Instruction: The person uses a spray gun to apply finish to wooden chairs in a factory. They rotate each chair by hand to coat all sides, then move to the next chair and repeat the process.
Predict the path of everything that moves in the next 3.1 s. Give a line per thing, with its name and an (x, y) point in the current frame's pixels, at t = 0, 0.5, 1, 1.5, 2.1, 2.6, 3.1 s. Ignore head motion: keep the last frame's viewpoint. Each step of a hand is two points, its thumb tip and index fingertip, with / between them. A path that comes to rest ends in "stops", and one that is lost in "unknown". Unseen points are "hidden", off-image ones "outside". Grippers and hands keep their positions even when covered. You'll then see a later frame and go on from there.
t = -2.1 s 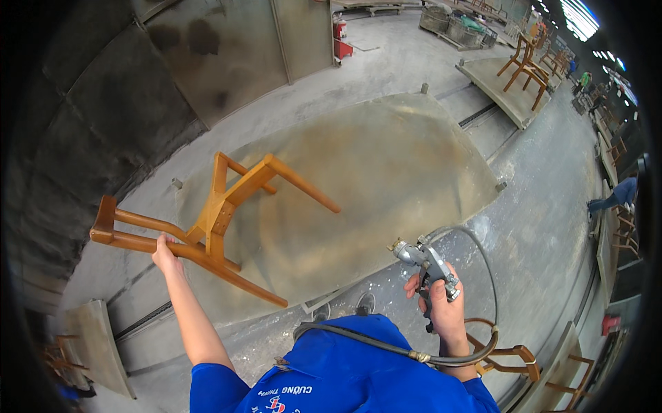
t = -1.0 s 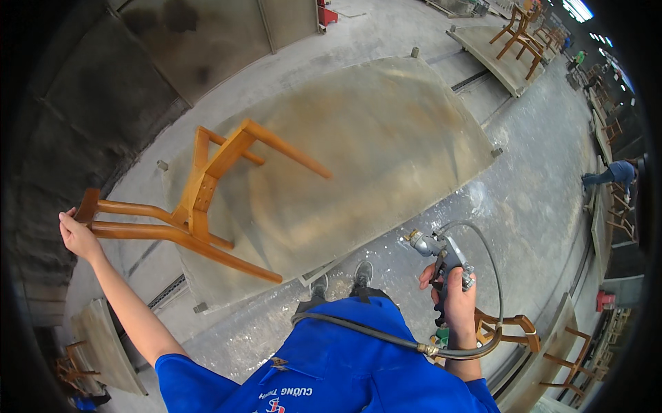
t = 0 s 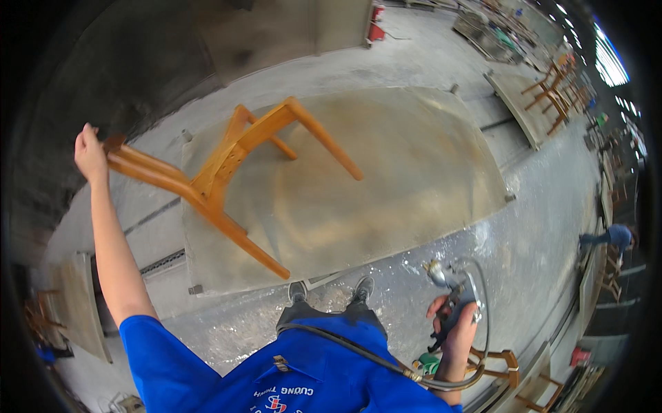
wooden chair frame: (219, 170) (206, 170) (211, 165) (208, 165) (199, 169) hidden hidden
metal spray gun with hose: (455, 289) (379, 301) (394, 279) (369, 248) (355, 229) (372, 235) (373, 241)
left hand: (87, 126)/(96, 129) (88, 121)/(95, 126) (81, 123)/(87, 125) (64, 133)/(68, 132) (49, 141)/(53, 138) unknown
right hand: (480, 303)/(444, 302) (403, 322)/(372, 296) (417, 300)/(375, 287) (381, 254)/(363, 258) (358, 232)/(352, 230) (376, 238)/(368, 240) (383, 240)/(370, 252)

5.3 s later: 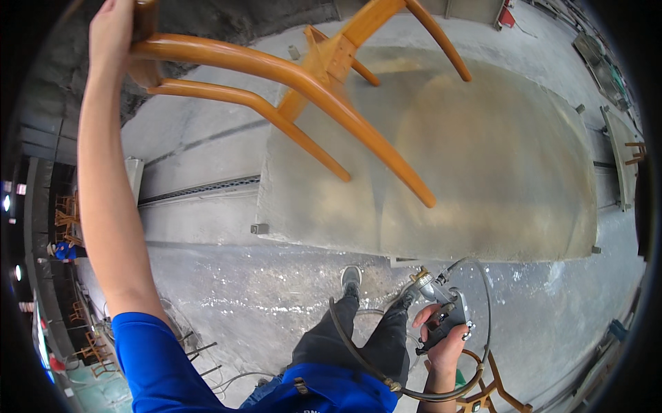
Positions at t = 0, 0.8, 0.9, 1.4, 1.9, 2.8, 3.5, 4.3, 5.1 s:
wooden chair frame: (326, 67) (343, 50) (360, 52) (358, 53) (342, 44) (329, 22) (329, 21) (569, 179) (525, 71)
metal spray gun with hose: (445, 308) hidden (568, 394) (552, 356) (557, 360) (605, 333) (607, 321) hidden (558, 407)
left hand: outside outside outside outside (126, 1)/(130, 9) (108, 20)/(145, 15) (124, 17)/(156, 20) (523, 212)/(436, 123) unknown

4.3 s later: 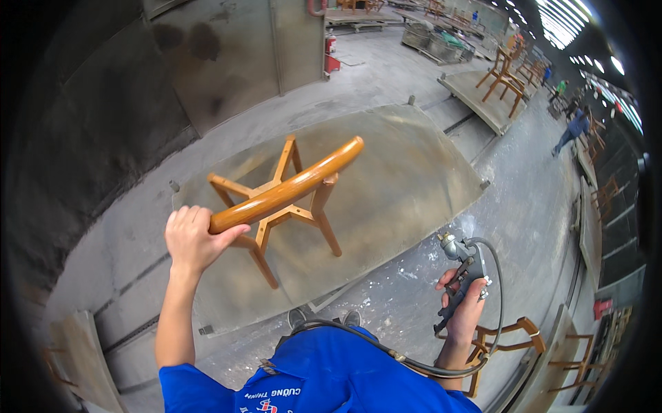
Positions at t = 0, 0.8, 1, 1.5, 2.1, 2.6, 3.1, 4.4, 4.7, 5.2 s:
wooden chair frame: (274, 201) (255, 169) (249, 169) (224, 168) (216, 168) (231, 153) (241, 150) (233, 150) stops
metal spray gun with hose: (465, 268) (445, 290) (439, 311) (391, 317) (352, 306) (391, 220) (412, 151) (183, 215) (172, 211) (180, 199)
left hand: (244, 227)/(205, 223) (163, 95)/(157, 82) (162, 90)/(157, 80) (157, 95)/(148, 87) (156, 97)/(145, 85) (195, 139)/(175, 138) (206, 166)/(192, 165) (252, 227)/(248, 230) (251, 226)/(248, 227) (247, 223)/(244, 227)
right hand: (485, 279)/(455, 272) (457, 294)/(440, 294) (449, 313)/(434, 313) (395, 349)/(393, 310) (349, 337)/(359, 295) (410, 266)/(388, 213) (438, 166)/(399, 163) (192, 234)/(172, 205) (178, 227)/(164, 204) (185, 222)/(175, 192)

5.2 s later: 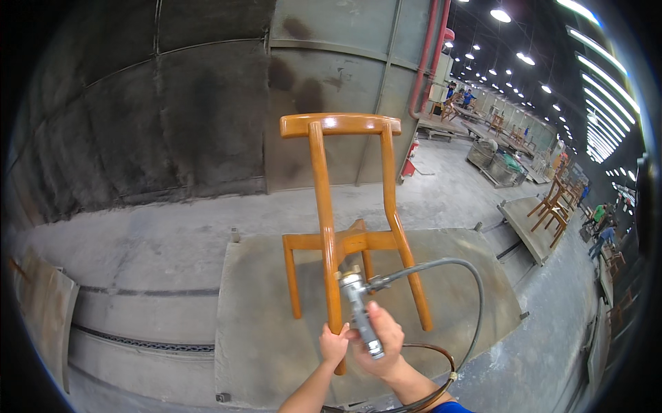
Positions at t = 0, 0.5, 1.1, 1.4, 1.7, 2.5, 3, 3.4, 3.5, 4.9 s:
wooden chair frame: (350, 240) (356, 251) (401, 312) (392, 293) (398, 283) (407, 285) (417, 289) (414, 291) (411, 294) (439, 290)
metal spray gun with hose: (360, 308) (541, 312) (599, 358) hidden hidden hidden hidden hidden hidden (544, 401)
left hand: (347, 325)/(337, 326) (348, 341)/(324, 329) (387, 339)/(372, 331) (370, 316)/(360, 310) (383, 288)/(372, 284) (385, 302)/(376, 295) (383, 310)/(373, 300) (380, 305)/(371, 298) (381, 304)/(371, 297) (412, 232)/(394, 230)
right hand: (345, 331)/(369, 303) (547, 342)/(537, 307) unknown

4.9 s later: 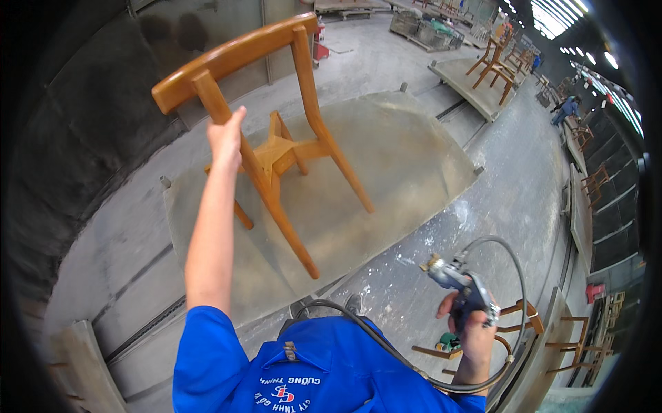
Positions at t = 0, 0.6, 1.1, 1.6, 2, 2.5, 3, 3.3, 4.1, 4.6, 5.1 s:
wooden chair frame: (274, 155) (269, 143) (336, 144) (397, 171) (399, 163) (343, 151) (295, 171) (267, 186) (255, 183) (280, 175) (375, 145)
metal spray gun with hose: (462, 289) (415, 273) (452, 281) (441, 292) (468, 283) (447, 270) (464, 287) (485, 293) (434, 280) (431, 292) (461, 235)
left hand: (244, 110)/(232, 115) (215, 101)/(211, 103) (295, 116)/(288, 115) (329, 167)/(322, 154) (223, 220)/(215, 214) (230, 182)/(228, 157) (231, 232)/(220, 227) (230, 249)/(219, 241) (222, 220)/(213, 214) (215, 216)/(209, 209) (201, 221)/(189, 218)
right hand: (480, 318)/(458, 278) (415, 300)/(416, 269) (463, 288)/(440, 285) (445, 293)/(434, 294) (493, 286)/(456, 283) (468, 275)/(435, 270) (479, 298)/(454, 284) (497, 326)/(471, 288) (442, 310)/(429, 268) (435, 293)/(425, 292) (468, 230)/(457, 245)

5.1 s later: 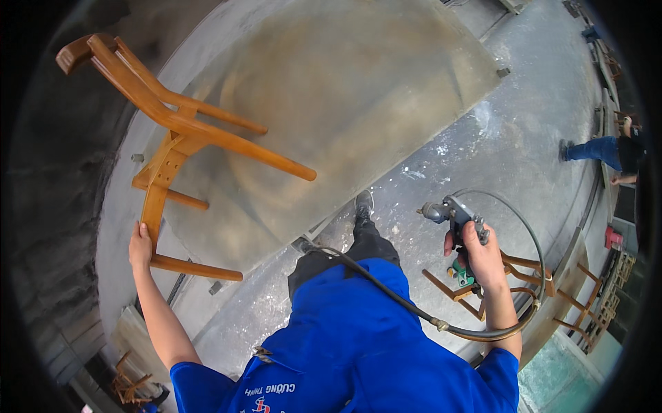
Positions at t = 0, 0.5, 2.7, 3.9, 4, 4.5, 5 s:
wooden chair frame: (178, 142) (160, 121) (195, 106) (154, 155) (158, 150) (151, 149) (153, 148)
metal spray gun with hose: (457, 219) (488, 152) (353, 86) (233, 330) (240, 319) (249, 303) (260, 305)
left hand: (142, 223)/(136, 220) (152, 234)/(144, 231) (158, 253)/(150, 248) (205, 249)/(193, 246) (211, 250)/(198, 247) (210, 250)/(207, 251) (210, 252)/(203, 251)
right hand: (469, 219)/(449, 229) (534, 149)/(482, 172) (369, 75)/(342, 96) (237, 378)/(244, 310) (234, 365)/(256, 300) (242, 341)/(263, 290) (251, 340)/(272, 290)

